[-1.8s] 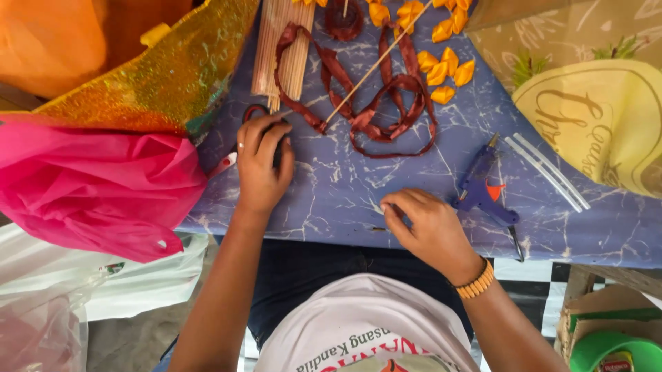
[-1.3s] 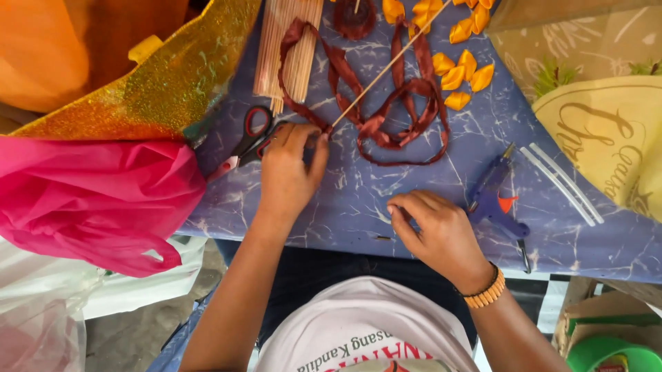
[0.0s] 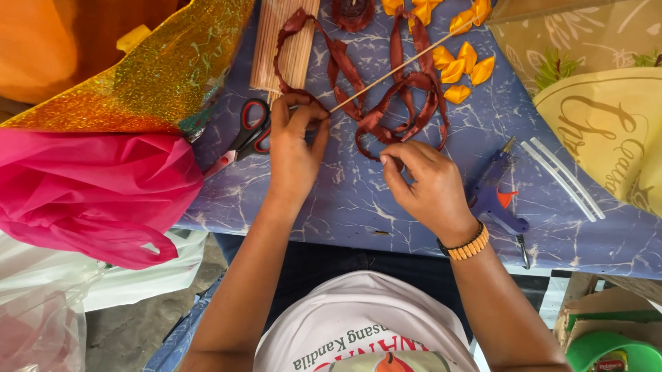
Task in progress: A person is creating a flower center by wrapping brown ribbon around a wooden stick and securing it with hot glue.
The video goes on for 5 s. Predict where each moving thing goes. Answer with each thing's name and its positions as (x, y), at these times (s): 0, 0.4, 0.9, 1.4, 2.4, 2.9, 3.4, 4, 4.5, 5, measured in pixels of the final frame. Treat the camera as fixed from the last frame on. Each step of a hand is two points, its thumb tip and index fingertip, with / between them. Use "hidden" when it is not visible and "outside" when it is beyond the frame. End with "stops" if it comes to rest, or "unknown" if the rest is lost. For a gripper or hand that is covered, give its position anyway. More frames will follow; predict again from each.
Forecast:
wooden skewer stick: (401, 66) (394, 62) (379, 56) (395, 100) (400, 103) (399, 91) (414, 105) (413, 109) (426, 148) (440, 179)
blue hot glue gun: (488, 191) (488, 191) (488, 191) (488, 191) (488, 191) (488, 191) (488, 191) (512, 179) (441, 189) (429, 172)
left hand: (327, 117)/(324, 115) (326, 110)/(325, 106) (323, 97)/(320, 94) (328, 132)/(311, 96) (327, 134)/(315, 94) (320, 129)/(301, 86) (335, 136)/(309, 84) (329, 138)/(304, 87) (351, 160)/(341, 102) (364, 177)/(364, 116)
right hand: (386, 155)/(382, 157) (379, 144)/(375, 145) (387, 153)/(383, 154) (396, 169)/(389, 169) unknown

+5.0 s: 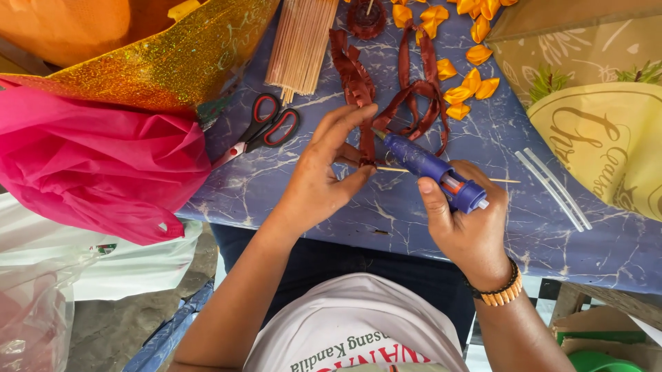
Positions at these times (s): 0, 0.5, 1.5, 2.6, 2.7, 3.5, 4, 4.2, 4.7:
wooden skewer stick: (443, 175) (445, 173) (422, 112) (435, 112) (439, 118) (473, 170) (472, 174) (471, 175) (472, 159)
brown satin ribbon: (364, 98) (368, 98) (358, 93) (362, 94) (361, 94) (350, 108) (347, 110) stops
blue hot glue gun: (432, 168) (429, 179) (517, 169) (471, 172) (468, 172) (470, 145) stops
left hand: (370, 171)/(374, 110) (368, 168)/(375, 110) (343, 126)/(327, 62) (338, 133)/(314, 68) (342, 136)/(319, 71) (351, 151)/(343, 91) (344, 139)/(349, 89) (344, 153)/(353, 92) (345, 159)/(352, 88)
right hand: (428, 179)/(438, 185) (423, 189)/(441, 199) (496, 197)/(501, 176) (465, 198)/(480, 173) (466, 204)/(481, 171) (386, 171)/(385, 171) (385, 177)/(385, 178) (384, 176)/(384, 176) (383, 160)/(382, 156)

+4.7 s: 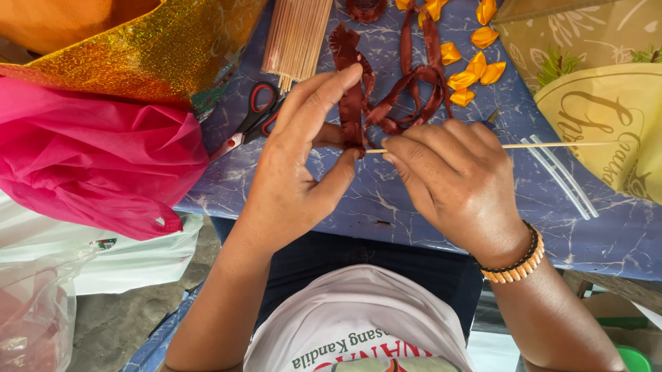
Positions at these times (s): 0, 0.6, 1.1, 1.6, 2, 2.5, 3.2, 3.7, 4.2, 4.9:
wooden skewer stick: (486, 147) (500, 139) (476, 136) (492, 136) (497, 137) (505, 137) (492, 126) (521, 112) (489, 88) (463, 85)
brown satin ribbon: (354, 101) (355, 92) (355, 81) (352, 91) (360, 98) (369, 106) (376, 87) (375, 92) (376, 72) (365, 66)
blue hot glue gun: (488, 124) (488, 124) (488, 124) (488, 124) (488, 124) (488, 124) (488, 124) (488, 124) (488, 124) (524, 164)
left hand: (351, 149)/(359, 72) (353, 146)/(357, 62) (334, 143)/(333, 69) (342, 143)/(351, 71) (345, 144)/(367, 81) (357, 147)/(379, 90) (368, 146)/(383, 100) (372, 155)/(385, 72) (343, 132)/(329, 32) (343, 126)/(324, 34)
right hand: (391, 149)/(390, 144) (393, 142)/(390, 142) (372, 137)/(372, 143) (388, 139)/(383, 141) (392, 139)/(386, 141) (406, 132)/(392, 137) (430, 135)/(395, 136) (416, 135)/(405, 141) (477, 177)/(496, 143) (508, 203)/(516, 171)

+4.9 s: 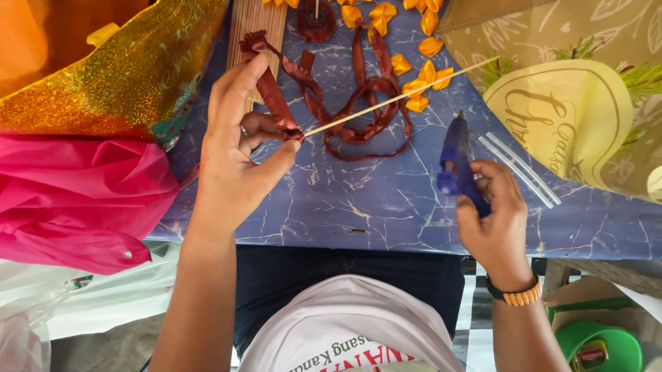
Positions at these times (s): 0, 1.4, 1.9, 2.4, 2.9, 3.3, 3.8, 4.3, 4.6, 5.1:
wooden skewer stick: (399, 97) (424, 148) (421, 151) (378, 111) (403, 121) (427, 145) (430, 154) (431, 139) (434, 124) (443, 107)
brown satin ribbon: (308, 88) (327, 110) (328, 111) (308, 97) (308, 97) (319, 111) (296, 125) (302, 115) (306, 113) (315, 116)
blue hot glue gun: (458, 165) (389, 162) (389, 184) (446, 176) (472, 158) (458, 167) stops
left hand: (297, 145)/(264, 63) (335, 173)/(331, 95) (329, 170)/(330, 92) (298, 142)/(285, 70) (309, 151)/(292, 77) (331, 166)/(313, 85) (300, 163)/(298, 96) (291, 130)/(306, 76) (299, 144)/(318, 79) (304, 149)/(323, 86)
right hand: (468, 201)/(471, 171) (390, 175)/(420, 186) (391, 196)/(430, 217) (439, 184)/(450, 188) (466, 168)/(486, 151) (407, 173)/(407, 165) (350, 175)/(350, 174) (353, 150)/(353, 153) (356, 136)/(354, 142) (362, 122)/(358, 132)

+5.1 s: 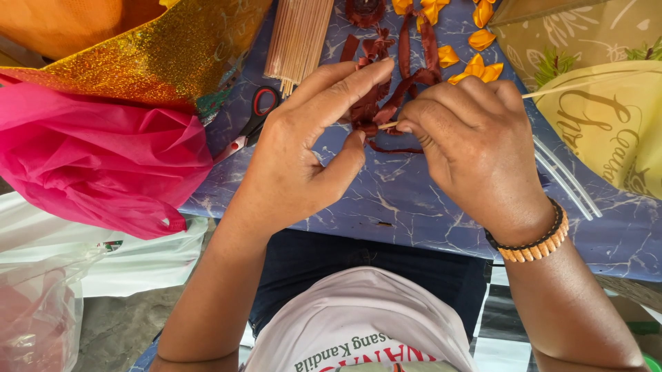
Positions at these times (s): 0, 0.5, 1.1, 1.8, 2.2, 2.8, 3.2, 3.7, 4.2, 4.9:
wooden skewer stick: (509, 99) (521, 103) (527, 93) (525, 80) (527, 81) (399, 47) (403, 41) (570, 122) (562, 113) (563, 117)
brown satin ribbon: (370, 99) (366, 90) (373, 97) (371, 97) (371, 112) (376, 94) (381, 94) (390, 100) stops
left hand: (353, 134)/(386, 67) (345, 121)/(380, 51) (353, 116)/(389, 74) (366, 121)/(381, 74) (352, 140)/(373, 98) (382, 152)/(377, 115) (393, 150)/(392, 118) (353, 119)/(350, 97) (382, 149)/(382, 130) (389, 165)/(383, 122)
right hand: (412, 111)/(406, 121) (400, 109)/(402, 108) (407, 101)/(404, 108) (404, 100)/(407, 108) (402, 125)/(402, 124) (403, 141)/(407, 126) (426, 150)/(419, 131) (414, 127)/(415, 122) (402, 131)/(415, 132) (413, 133)/(412, 130)

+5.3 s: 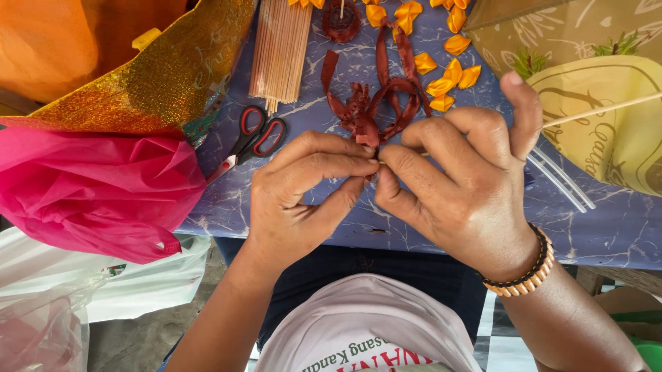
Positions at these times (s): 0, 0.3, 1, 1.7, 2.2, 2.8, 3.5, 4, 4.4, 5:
wooden skewer stick: (530, 128) (528, 132) (528, 153) (528, 163) (524, 153) (520, 150) (521, 163) (464, 112) (459, 133) (465, 140)
brown satin ribbon: (363, 119) (361, 123) (352, 118) (355, 128) (355, 118) (343, 118) (342, 100) (352, 102) (370, 114) (375, 115)
blue hot glue gun: (525, 174) (525, 174) (525, 174) (525, 174) (525, 174) (525, 174) (506, 161) (483, 184) (463, 171) (455, 158)
left hand: (369, 172)/(373, 167) (352, 177)/(342, 137) (340, 153)/(362, 127) (339, 159)/(344, 169) (351, 170)/(354, 130) (347, 180)/(345, 85) (319, 167)/(299, 64) (348, 150)/(349, 62) (365, 164)/(376, 80) (370, 169)/(385, 84)
right hand: (377, 158)/(390, 153) (378, 157)/(386, 154) (389, 160)/(387, 169) (390, 159)/(389, 172) (390, 162)/(388, 169) (377, 168)/(380, 171) (502, 175)/(530, 150) (465, 194)/(474, 194) (447, 184)/(481, 205) (438, 164)/(470, 187)

